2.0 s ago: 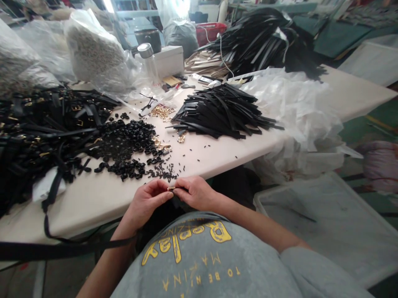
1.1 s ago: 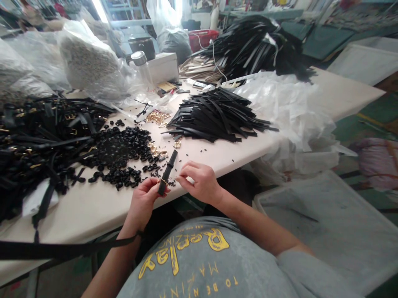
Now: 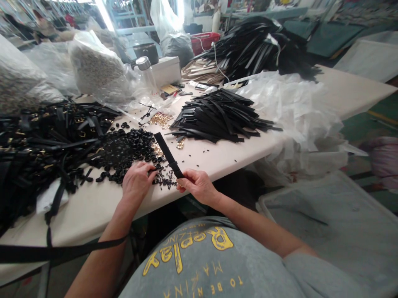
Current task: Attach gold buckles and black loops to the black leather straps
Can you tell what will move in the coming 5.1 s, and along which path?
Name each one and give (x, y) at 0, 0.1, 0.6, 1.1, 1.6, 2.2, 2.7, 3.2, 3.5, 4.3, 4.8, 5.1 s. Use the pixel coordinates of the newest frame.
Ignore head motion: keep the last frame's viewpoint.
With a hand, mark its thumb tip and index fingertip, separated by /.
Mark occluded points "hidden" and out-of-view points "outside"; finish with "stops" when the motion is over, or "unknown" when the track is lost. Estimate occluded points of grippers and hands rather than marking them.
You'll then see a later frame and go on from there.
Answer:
black leather strap with gold buckle: (169, 156) (170, 155) (174, 156) (164, 161) (163, 168) (166, 170) (168, 172) (165, 172) stops
small black loop: (151, 171) (151, 170) (157, 165) (166, 179) (169, 181) (174, 181) (177, 182) (176, 185) stops
left hand: (156, 171)/(156, 171) (156, 170)/(156, 170) (157, 167)/(154, 162) (165, 181)/(165, 176) (166, 180)/(165, 178) (173, 185)/(170, 180) (176, 187)/(174, 182) (175, 189)/(174, 183) (171, 189)/(170, 183) (167, 187)/(168, 184) (171, 190)/(169, 188) (172, 190)/(170, 185)
right hand: (176, 180)/(178, 184) (176, 180)/(180, 183) (178, 178)/(182, 183) (170, 182)/(172, 186) (173, 188)/(176, 192) (176, 186)/(179, 193) (178, 185)/(184, 190) (180, 190)/(177, 193) (176, 189)/(173, 190) (176, 188)/(176, 190) stops

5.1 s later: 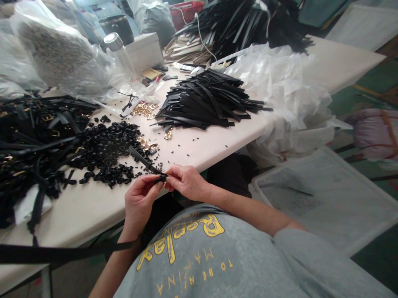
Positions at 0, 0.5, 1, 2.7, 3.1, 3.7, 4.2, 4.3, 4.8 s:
black leather strap with gold buckle: (150, 166) (151, 169) (139, 176) hidden hidden hidden hidden hidden hidden
left hand: (161, 184)/(159, 179) (162, 184)/(162, 180) (147, 177)/(143, 177) (45, 189)/(42, 188) (90, 199)/(89, 194) (98, 197)/(99, 194) (100, 196)/(100, 193) (99, 197)/(99, 193) (96, 200)/(99, 196)
right hand: (166, 180)/(166, 182) (159, 182)/(166, 181) (163, 181)/(168, 181) (188, 145)/(186, 144) (189, 147)/(186, 148) (189, 146)/(187, 146) (194, 125)/(194, 121) (195, 125)/(195, 121) (194, 120)/(192, 124)

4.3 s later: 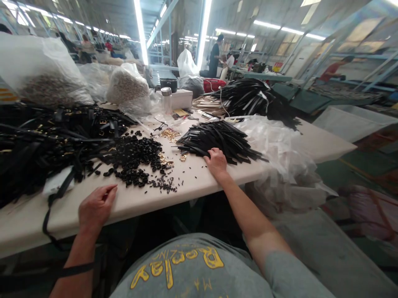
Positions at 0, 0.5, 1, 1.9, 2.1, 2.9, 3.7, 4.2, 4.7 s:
handful of black leather scraps: (164, 183) (164, 183) (163, 183) (154, 189) (154, 202) (162, 216) (224, 202) hidden hidden
left hand: (115, 190)/(116, 187) (114, 191)/(115, 189) (157, 210)/(162, 207) (158, 202)/(166, 198) (158, 202)/(164, 198) (163, 208)/(166, 207) unknown
right hand: (206, 155)/(206, 153) (207, 152)/(204, 154) (169, 176)/(165, 177) (148, 182)/(147, 188) (144, 193)/(143, 200) (184, 202)/(181, 209) (222, 191)/(219, 190) (270, 198)/(272, 193) (241, 167)/(240, 160)

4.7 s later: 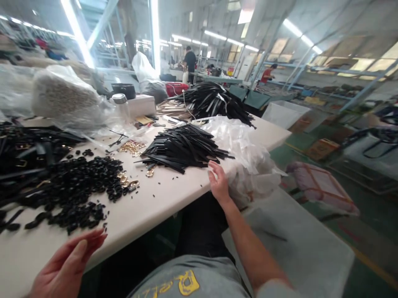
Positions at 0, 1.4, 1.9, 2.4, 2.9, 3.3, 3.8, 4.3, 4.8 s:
black leather strap: hidden (134, 233) (135, 242) (139, 234) (148, 223) (147, 225) (151, 222) (146, 213) (139, 219)
small black loop: hidden hidden hidden hidden hidden hidden hidden (112, 208) (130, 218)
left hand: (85, 240)/(93, 236) (96, 242)/(98, 234) (118, 241)/(120, 228) (131, 240)/(134, 239) (135, 222)/(134, 231) (137, 225)/(137, 234) (101, 184)/(103, 183) (109, 207)/(112, 202) (131, 217)/(132, 211)
right hand: (211, 173)/(209, 165) (151, 232)/(148, 225) (131, 246)/(134, 243) (142, 235)/(145, 236) (147, 230)/(149, 221) (149, 227)/(148, 230) (153, 224)/(154, 225) (147, 216)/(148, 217) (142, 219)/(147, 223)

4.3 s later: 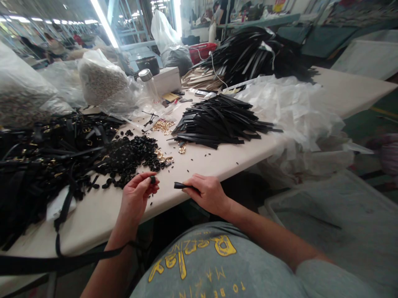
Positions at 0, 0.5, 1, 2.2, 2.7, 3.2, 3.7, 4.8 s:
black leather strap: (182, 186) (177, 191) (179, 193) (192, 183) (191, 184) (187, 185) (183, 180) (187, 177)
small black loop: (153, 180) (169, 189) (174, 193) hidden hidden hidden hidden hidden
gold buckle: hidden hidden hidden (168, 158) (170, 154) (172, 163) (175, 172) (182, 177)
left hand: (151, 179)/(152, 175) (170, 188)/(170, 184) (174, 194)/(170, 190) (171, 161)/(171, 161) (172, 162)/(169, 158) (178, 158)/(173, 156) (176, 169)/(170, 166) (179, 178)/(173, 167)
right hand: (184, 189)/(185, 190) (180, 191)/(184, 195) (180, 194)/(184, 198) (194, 185)/(192, 186) (192, 187)/(191, 190) (187, 187)/(189, 192) (184, 184)/(186, 189) (185, 179)/(185, 184)

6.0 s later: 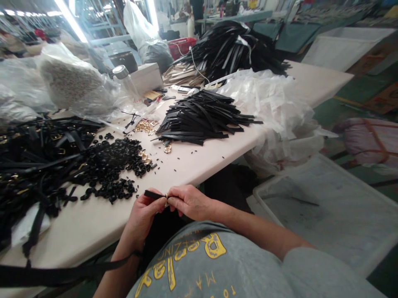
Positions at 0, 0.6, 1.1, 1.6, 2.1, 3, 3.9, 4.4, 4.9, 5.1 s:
black leather strap: (160, 198) (162, 199) (169, 207) (168, 208) (165, 174) (158, 161) (159, 179) (162, 175) (163, 169) (153, 166)
small black loop: hidden hidden hidden hidden (166, 171) (169, 178) (167, 185) (170, 180) (168, 175) (161, 175)
gold buckle: (167, 200) (168, 199) (169, 205) (168, 206) (162, 183) (172, 186) (172, 193) (175, 189) (171, 183) hidden
small black loop: hidden hidden hidden hidden hidden hidden hidden hidden (141, 175) (151, 181)
left hand: (165, 199)/(161, 201) (165, 198)/(161, 199) (168, 206)/(169, 192) unknown
right hand: (168, 202)/(169, 208) (168, 204)/(170, 210) (172, 208)/(176, 213) (172, 204)/(181, 204) (168, 188)/(173, 184) (168, 188)/(167, 188) (169, 191)/(174, 198) (171, 184)/(173, 192) (168, 180)/(171, 188) (163, 182)/(169, 191)

